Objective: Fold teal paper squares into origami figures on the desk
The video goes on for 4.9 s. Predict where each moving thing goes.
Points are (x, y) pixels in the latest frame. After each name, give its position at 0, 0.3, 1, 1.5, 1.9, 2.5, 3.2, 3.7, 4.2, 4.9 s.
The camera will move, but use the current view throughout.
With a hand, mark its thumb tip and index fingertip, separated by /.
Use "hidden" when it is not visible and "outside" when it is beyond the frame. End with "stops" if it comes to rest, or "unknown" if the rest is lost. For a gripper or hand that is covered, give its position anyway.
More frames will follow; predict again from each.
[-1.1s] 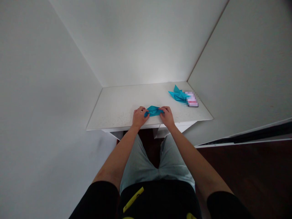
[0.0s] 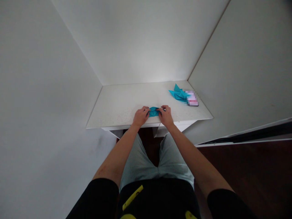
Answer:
left hand: (148, 113)/(151, 111) (149, 114)/(150, 108) (149, 115)/(150, 107) (149, 115)/(149, 107) (149, 114)/(149, 107) (147, 111)/(148, 106) (146, 109)/(147, 110) (146, 108)/(147, 111) (146, 107)/(147, 112) (146, 111)/(149, 109)
right hand: (160, 113)/(156, 110) (157, 111)/(154, 107) (153, 110)/(151, 109) (152, 110)/(151, 109) (152, 108)/(151, 108) (156, 108)/(155, 107) (157, 110)/(156, 109) (156, 111)/(155, 110) (151, 114)/(150, 113) (155, 119)/(156, 117)

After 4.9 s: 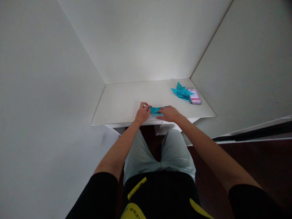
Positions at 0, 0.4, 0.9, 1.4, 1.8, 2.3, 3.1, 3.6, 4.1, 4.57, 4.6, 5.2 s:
teal origami paper: (156, 110) (156, 111) (157, 116) (160, 109) (162, 114) (161, 121) (161, 122) (168, 118) (175, 120) (168, 129) (168, 130) (167, 134)
left hand: (149, 109)/(151, 107) (151, 109)/(152, 110) (153, 109)/(154, 109) (162, 114)/(154, 99) (156, 111)/(161, 112) (154, 111)/(160, 115) (152, 109)/(159, 113) (163, 125)/(158, 109) (170, 140)/(170, 133) (174, 120)/(167, 118) (174, 119)/(167, 118) (171, 122)/(167, 113)
right hand: (158, 117)/(158, 115) (154, 120)/(158, 115) (155, 114)/(155, 115) (161, 107)/(159, 106) (164, 110)/(163, 110) (156, 137)/(156, 127) (168, 126)/(170, 126) (169, 129)/(170, 122) (181, 125)/(176, 124) (173, 131)/(170, 133) (172, 131)/(169, 134) (174, 132)/(172, 136)

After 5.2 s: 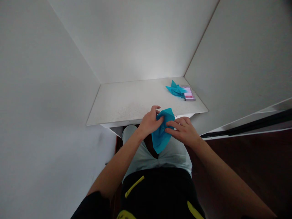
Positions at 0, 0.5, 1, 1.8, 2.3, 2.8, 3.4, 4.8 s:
teal origami paper: (162, 130) (166, 121) (167, 122) (161, 119) (161, 119) (161, 120) (155, 117) (144, 106)
left hand: (165, 117)/(162, 109) (156, 112)/(157, 112) (159, 117)/(160, 113) (161, 120)/(158, 109) (153, 114)/(154, 111) (144, 105)/(142, 108) (136, 103)/(133, 105) (147, 110)/(142, 103)
right hand: (169, 127)/(167, 131) (179, 123)/(170, 121) (161, 115)/(161, 115) (173, 113)/(175, 117) (175, 113)/(176, 117) (183, 105)/(177, 109) (173, 116)/(175, 118) (146, 102)/(147, 97)

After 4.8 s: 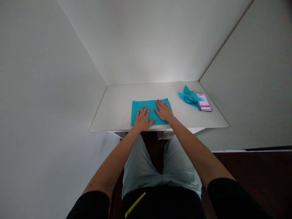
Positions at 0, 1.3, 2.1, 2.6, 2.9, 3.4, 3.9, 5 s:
teal origami paper: (151, 113) (152, 113) (151, 113) (151, 112) (151, 113) (130, 112) (120, 113) (116, 114)
left hand: (154, 118)/(149, 109) (146, 110)/(142, 102) (142, 106)/(135, 100) (151, 113)/(147, 105) (143, 114)/(140, 107) (129, 117)/(118, 111) (127, 115)/(123, 113) (125, 115)/(118, 111)
right hand: (153, 109)/(155, 102) (146, 106)/(147, 101) (159, 106)/(163, 98) (155, 115)/(156, 107) (163, 114)/(164, 106) (168, 110)/(168, 104) (166, 111)/(165, 107) (182, 104)/(184, 103)

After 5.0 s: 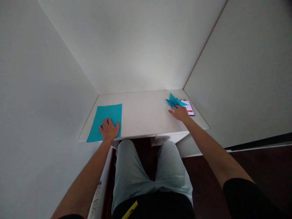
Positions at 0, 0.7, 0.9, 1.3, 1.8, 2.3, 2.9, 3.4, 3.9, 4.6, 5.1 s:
teal origami paper: (173, 104) (174, 102) (175, 102) (153, 115) (152, 126) (151, 125) (153, 125) (153, 124) (154, 123) (155, 122) (155, 119)
left hand: (117, 123)/(109, 118) (117, 123)/(110, 118) (117, 122)/(109, 119) (116, 119)/(108, 118) (147, 125)/(147, 118) (148, 125)/(146, 121) (150, 128)/(152, 122) (152, 128)/(152, 122) (151, 126)/(149, 123) (148, 121)/(150, 123) (147, 129)/(152, 128)
right hand: (169, 110)/(172, 109) (170, 109)/(174, 108) (171, 107)/(174, 107) (157, 122)/(154, 119) (154, 132)/(149, 132) (152, 119)/(153, 120) (151, 116)/(152, 117) (156, 117)/(157, 119) (160, 115)/(161, 118) (166, 113)/(165, 117) (167, 112)/(166, 117)

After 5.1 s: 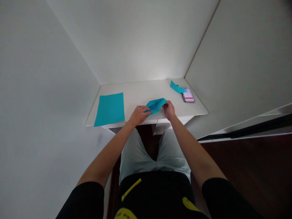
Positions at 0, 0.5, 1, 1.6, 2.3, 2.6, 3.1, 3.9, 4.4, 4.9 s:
teal origami paper: (156, 106) (151, 105) (149, 102) (150, 105) (151, 107) (152, 107) (153, 107) (155, 103) stops
left hand: (149, 115)/(153, 114) (147, 115)/(148, 114) (155, 113)/(153, 105) (158, 116)/(154, 109) (159, 118)/(157, 111) (159, 118)/(158, 111) (159, 118)/(157, 111) (159, 118)/(156, 110) (159, 118)/(156, 112) (154, 112)/(155, 111)
right hand: (168, 99)/(166, 104) (163, 101)/(163, 106) (159, 106)/(161, 109) (159, 105)/(158, 103) (153, 102)/(153, 100) (153, 100)/(152, 100) (153, 100)/(151, 99) (165, 96)/(164, 95) (159, 101)/(161, 100) (163, 102)/(162, 103)

